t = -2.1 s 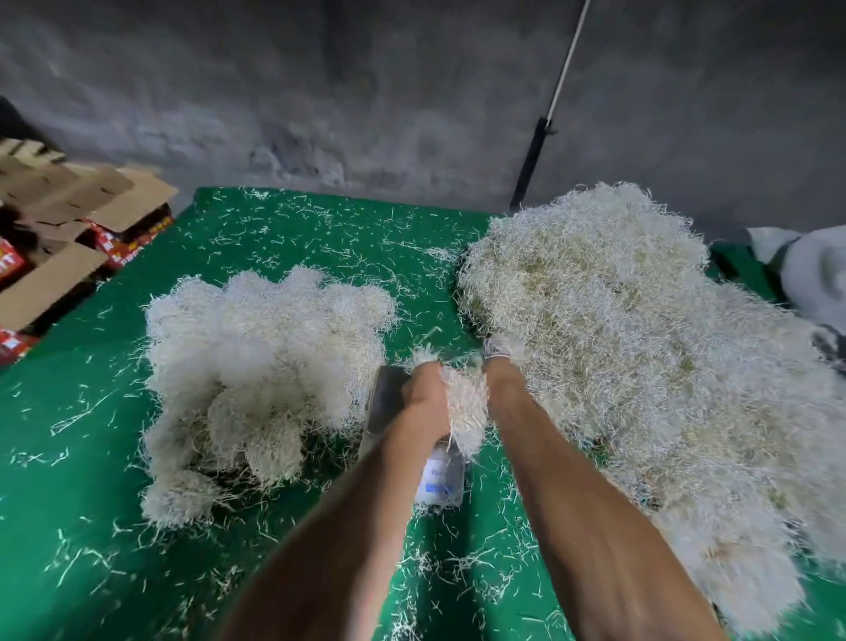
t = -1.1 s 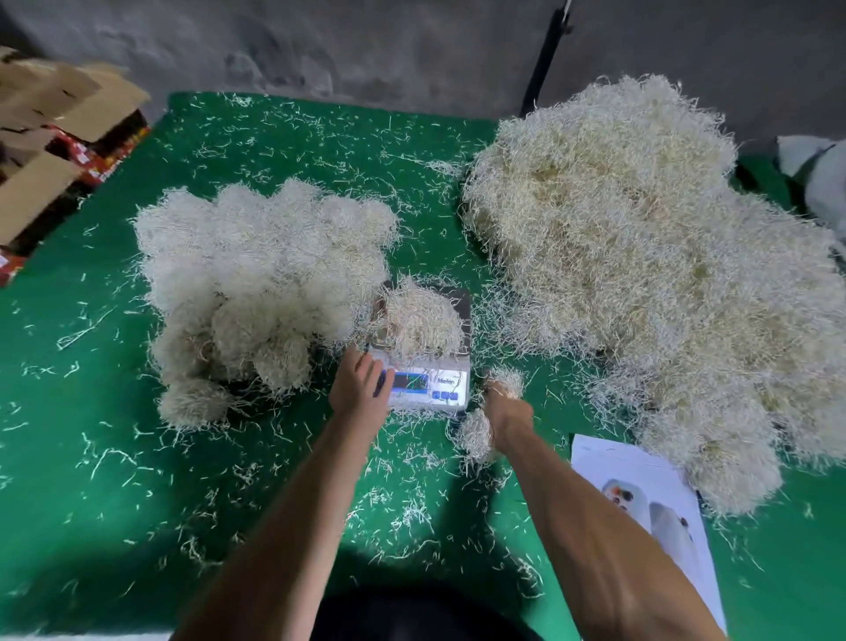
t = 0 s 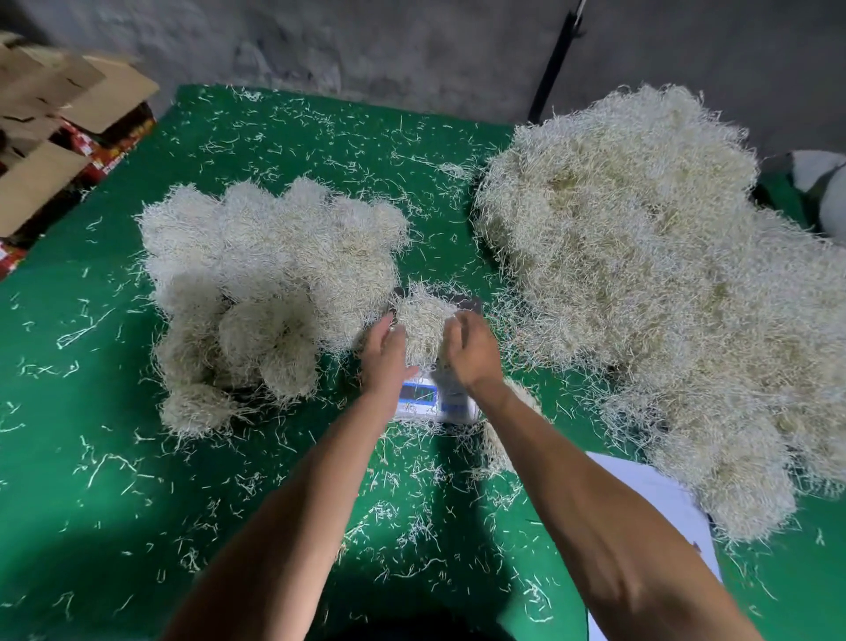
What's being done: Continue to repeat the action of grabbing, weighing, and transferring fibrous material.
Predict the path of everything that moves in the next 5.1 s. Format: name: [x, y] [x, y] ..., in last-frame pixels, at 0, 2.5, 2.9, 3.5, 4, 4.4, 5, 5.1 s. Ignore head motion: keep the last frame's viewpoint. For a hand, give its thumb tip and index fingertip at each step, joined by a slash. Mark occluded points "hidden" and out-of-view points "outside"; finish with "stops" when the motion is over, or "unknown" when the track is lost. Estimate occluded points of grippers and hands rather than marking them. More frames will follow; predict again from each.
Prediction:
clump of pale shredded fiber: [424, 324] [424, 329] [423, 315] [439, 320] [430, 323] [430, 323] [409, 311] [413, 301]
left hand: [398, 329]/[392, 314] [408, 309]/[406, 319] [410, 288]/[405, 289] [418, 305]/[380, 298] [351, 300]/[375, 311] [348, 297]/[371, 306] [405, 273]/[432, 302] [425, 271]/[447, 302]
right hand: [453, 320]/[451, 325] [439, 315]/[436, 308] [433, 296]/[447, 297] [489, 308]/[491, 298] [490, 296]/[495, 298] [483, 297]/[497, 294] [398, 285]/[400, 305] [388, 277]/[402, 298]

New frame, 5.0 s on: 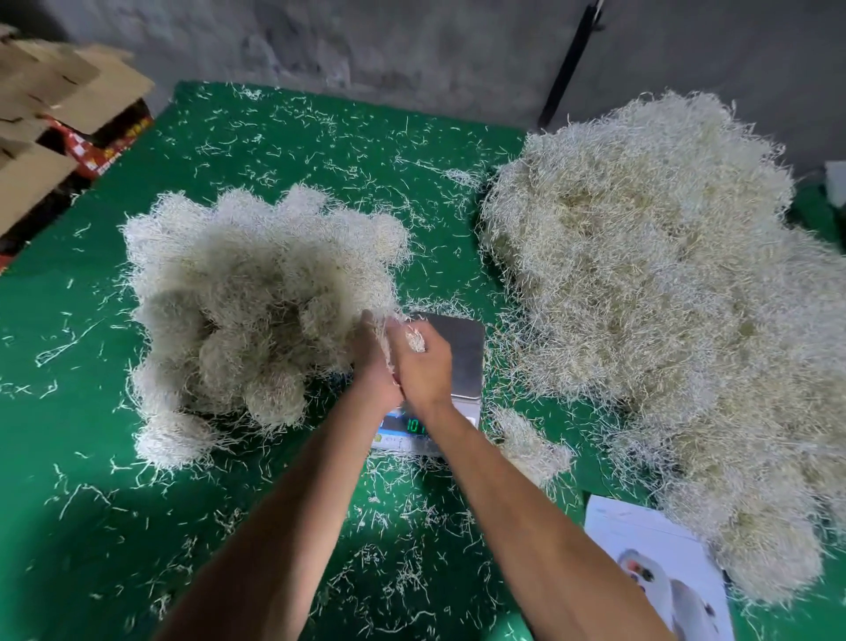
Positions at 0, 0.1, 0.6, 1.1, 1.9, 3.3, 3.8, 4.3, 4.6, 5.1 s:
clump of pale shredded fiber: [403, 342] [407, 335] [361, 326] [307, 325] hidden hidden hidden hidden hidden hidden
small clump of pale shredded fiber: [531, 449] [531, 449] [531, 449] [531, 449] [531, 449] [523, 462] [474, 438] [420, 390] [424, 377] [473, 329]
left hand: [399, 304]/[429, 334] [420, 305]/[444, 337] [369, 340]/[373, 331] [300, 348]/[337, 347] [406, 357]/[418, 357] [469, 399]/[466, 358] [468, 386]/[511, 419] [432, 383]/[444, 387] [422, 355]/[449, 357] [378, 323]/[416, 343]
right hand: [391, 317]/[393, 337] [379, 311]/[394, 333] [357, 314]/[355, 290] [286, 303]/[288, 339] [430, 350]/[432, 332] [522, 418]/[528, 441] [479, 403]/[465, 422] [434, 399]/[415, 384] [428, 383]/[422, 342] [461, 313]/[469, 329]

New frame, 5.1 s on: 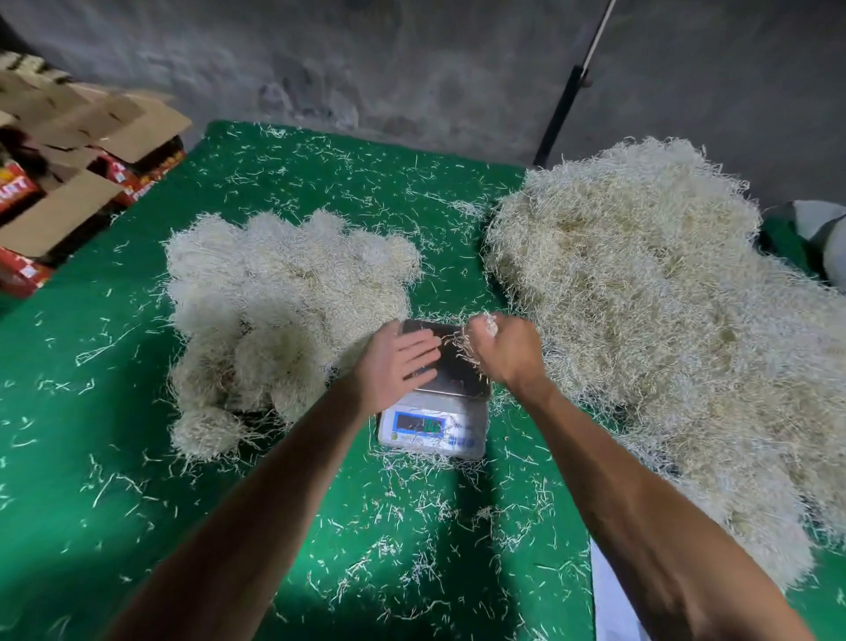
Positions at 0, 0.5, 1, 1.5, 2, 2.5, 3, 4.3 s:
small clump of pale shredded fiber: [484, 332] [433, 354] [433, 354] [433, 354] [436, 353] [460, 355] [488, 346] [454, 325]
left hand: [401, 323]/[433, 343] [386, 358]/[408, 360] [422, 519]/[412, 475] [421, 523]/[415, 476] [436, 352]/[401, 328] [481, 325]/[446, 331] [489, 331]/[472, 346] [472, 314]/[455, 303]
right hand: [475, 314]/[480, 332] [488, 362]/[486, 357] [476, 518]/[494, 484] [473, 519]/[489, 496] [481, 352]/[478, 342] [485, 311]/[483, 341] [575, 301]/[560, 318] [573, 276]/[595, 299]

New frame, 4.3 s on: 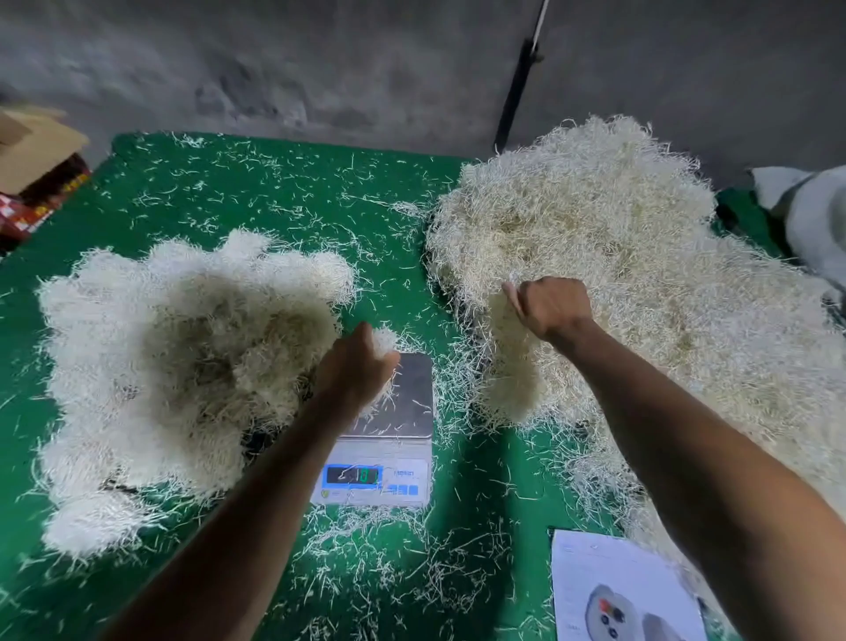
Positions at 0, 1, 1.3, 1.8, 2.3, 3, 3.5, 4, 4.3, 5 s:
small clump of pale shredded fiber: [381, 359] [379, 383] [379, 383] [379, 383] [360, 366] [225, 350] hidden hidden hidden hidden
left hand: [397, 347]/[378, 335] [334, 551]/[303, 515] [321, 576]/[300, 529] [323, 501]/[307, 470] [348, 343]/[364, 362] [226, 327]/[253, 325] [175, 343]/[259, 337] [275, 316]/[337, 319] [410, 311]/[431, 331] [507, 341]/[486, 327]
right hand: [512, 288]/[538, 312] [435, 542]/[446, 514] [425, 566]/[441, 523] [440, 474]/[437, 479] [355, 346]/[354, 357] [195, 341]/[182, 320] [192, 183]/[200, 234] [354, 274]/[362, 282] [468, 351]/[491, 309] [532, 384]/[551, 348]

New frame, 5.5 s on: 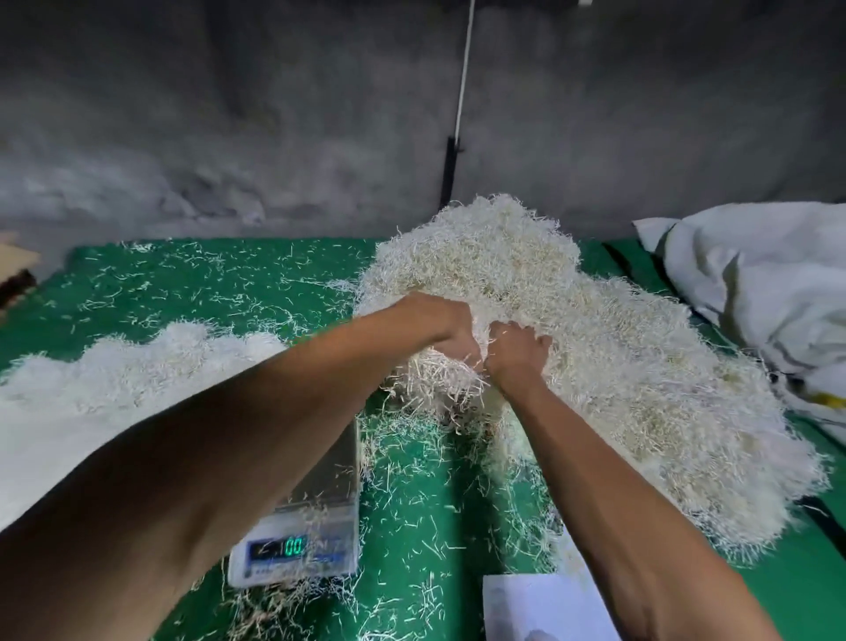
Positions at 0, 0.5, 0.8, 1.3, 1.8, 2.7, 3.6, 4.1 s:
large clump of pale shredded fiber: [443, 370] [465, 357] [430, 347] [433, 347] [420, 344] [327, 255] [292, 424] [280, 457]
left hand: [473, 363]/[449, 330] [479, 347]/[441, 311] [438, 320]/[404, 282] [427, 328]/[402, 287] [365, 320]/[345, 287] [334, 297]/[320, 258] [254, 434]/[230, 436] [199, 450]/[220, 464]
right hand: [496, 356]/[496, 334] [502, 368]/[522, 341] [497, 343]/[482, 309] [514, 344]/[502, 318] [542, 363]/[542, 349] [353, 265]/[352, 229] [331, 420]/[365, 402] [355, 427]/[359, 432]

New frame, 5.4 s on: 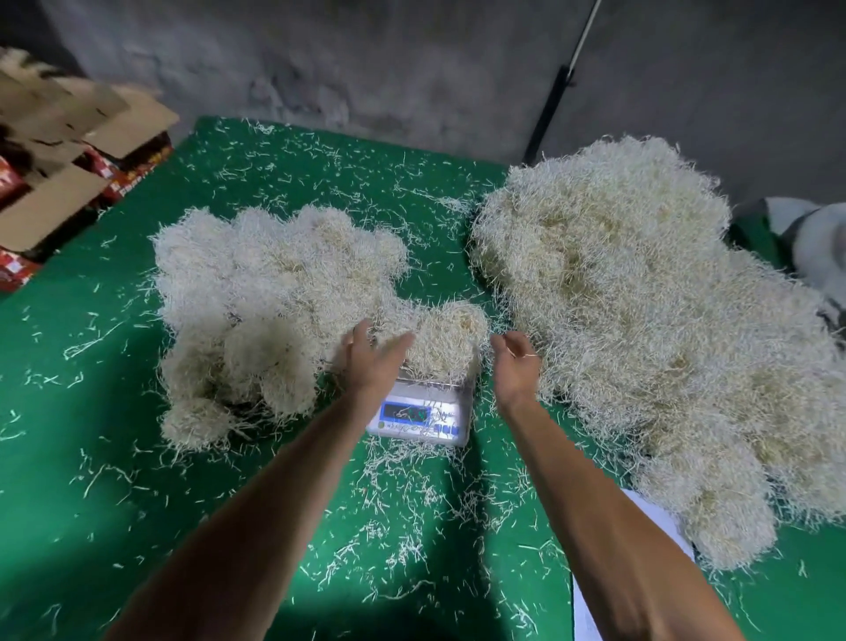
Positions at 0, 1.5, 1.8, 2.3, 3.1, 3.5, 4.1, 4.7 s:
large clump of pale shredded fiber: [434, 340] [437, 262] [455, 285] [432, 333] [429, 337] [429, 337] [461, 314] [546, 300]
left hand: [414, 333]/[369, 318] [450, 238]/[400, 224] [452, 287]/[416, 264] [413, 341]/[393, 349] [323, 352]/[350, 378] [365, 315]/[362, 332] [468, 309]/[435, 311] [565, 265]/[514, 254]
right hand: [492, 339]/[500, 335] [647, 227]/[627, 248] [531, 263]/[527, 280] [455, 334]/[470, 320] [525, 360]/[511, 364] [494, 349]/[485, 358] [483, 292]/[476, 310] [569, 266]/[571, 264]

